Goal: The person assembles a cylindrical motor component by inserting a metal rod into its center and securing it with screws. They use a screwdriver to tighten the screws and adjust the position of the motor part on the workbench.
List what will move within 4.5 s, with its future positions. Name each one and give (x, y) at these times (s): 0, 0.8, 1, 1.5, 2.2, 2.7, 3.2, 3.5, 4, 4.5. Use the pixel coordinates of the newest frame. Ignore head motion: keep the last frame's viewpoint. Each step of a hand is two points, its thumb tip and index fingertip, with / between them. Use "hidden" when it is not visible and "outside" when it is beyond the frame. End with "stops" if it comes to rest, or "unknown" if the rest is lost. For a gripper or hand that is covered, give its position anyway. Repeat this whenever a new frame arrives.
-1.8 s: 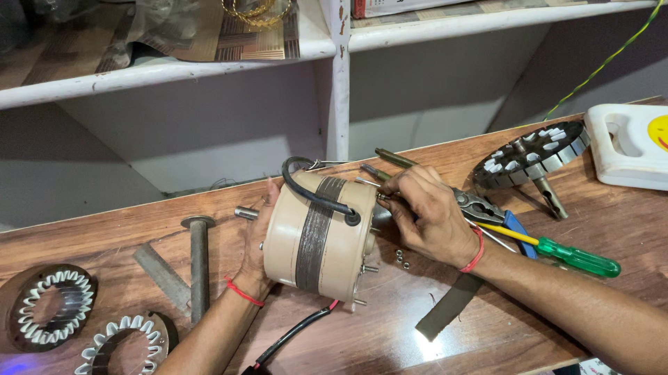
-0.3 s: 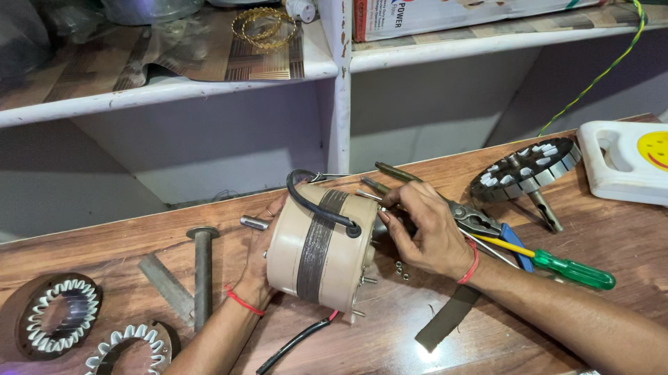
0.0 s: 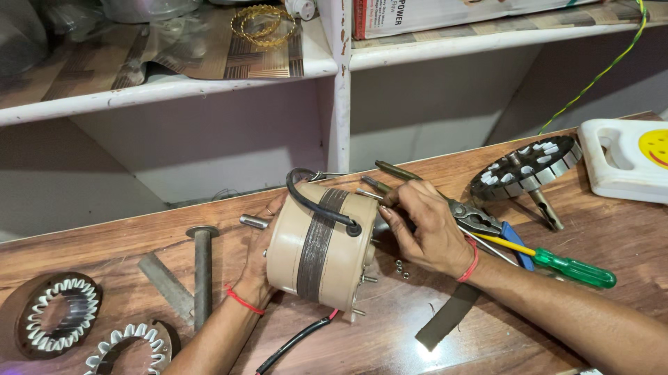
beige cylindrical motor: (319, 245) (323, 243) (335, 244) (342, 243) stops
left hand: (291, 205)/(302, 188) (278, 201)/(302, 188) (281, 199)/(313, 194) (285, 198)/(322, 192) (291, 199)/(317, 195) stops
right hand: (386, 213)/(391, 207) (385, 209)/(392, 205) (391, 202)/(395, 198) (397, 192)/(403, 197) (397, 200)/(404, 199) (400, 210)/(404, 197) (399, 200)/(405, 201) (399, 211)/(404, 200) (398, 200)/(409, 204) (400, 209)/(405, 203)

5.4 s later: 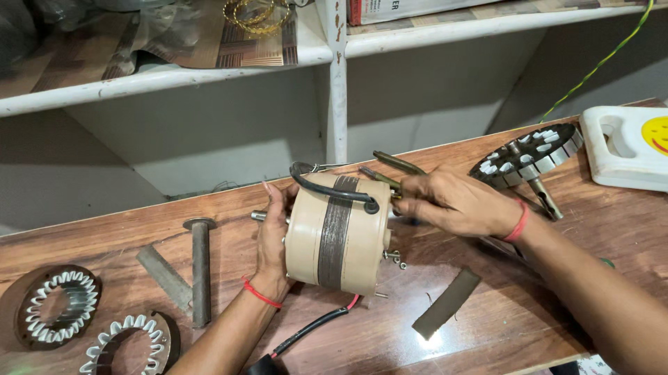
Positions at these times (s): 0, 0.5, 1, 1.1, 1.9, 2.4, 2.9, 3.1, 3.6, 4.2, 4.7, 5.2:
beige cylindrical motor: (336, 232) (339, 232) (340, 228) (339, 228) (334, 226) (342, 208) (346, 203) stops
small steel nut: hidden hidden hidden hidden (398, 235) (393, 208) (387, 262) (385, 257) (377, 257) stops
left hand: (266, 182)/(312, 181) (267, 183)/(312, 185) (274, 179)/(312, 185) (279, 180)/(316, 187) (274, 205)/(312, 191) (313, 209)/(313, 202) (308, 188)/(263, 171) (301, 194)/(286, 169) (301, 197)/(306, 175) (300, 197)/(309, 180) stops
right hand: (408, 210)/(416, 212) (405, 276)/(411, 251) (423, 262)/(410, 256) (427, 256)/(414, 259) (401, 241)/(404, 240) (394, 214)/(395, 216) (399, 274)/(405, 266) (390, 270)/(392, 261) (378, 268)/(386, 259) (391, 281)/(380, 255) (388, 267)/(392, 259) (388, 262)/(400, 257)

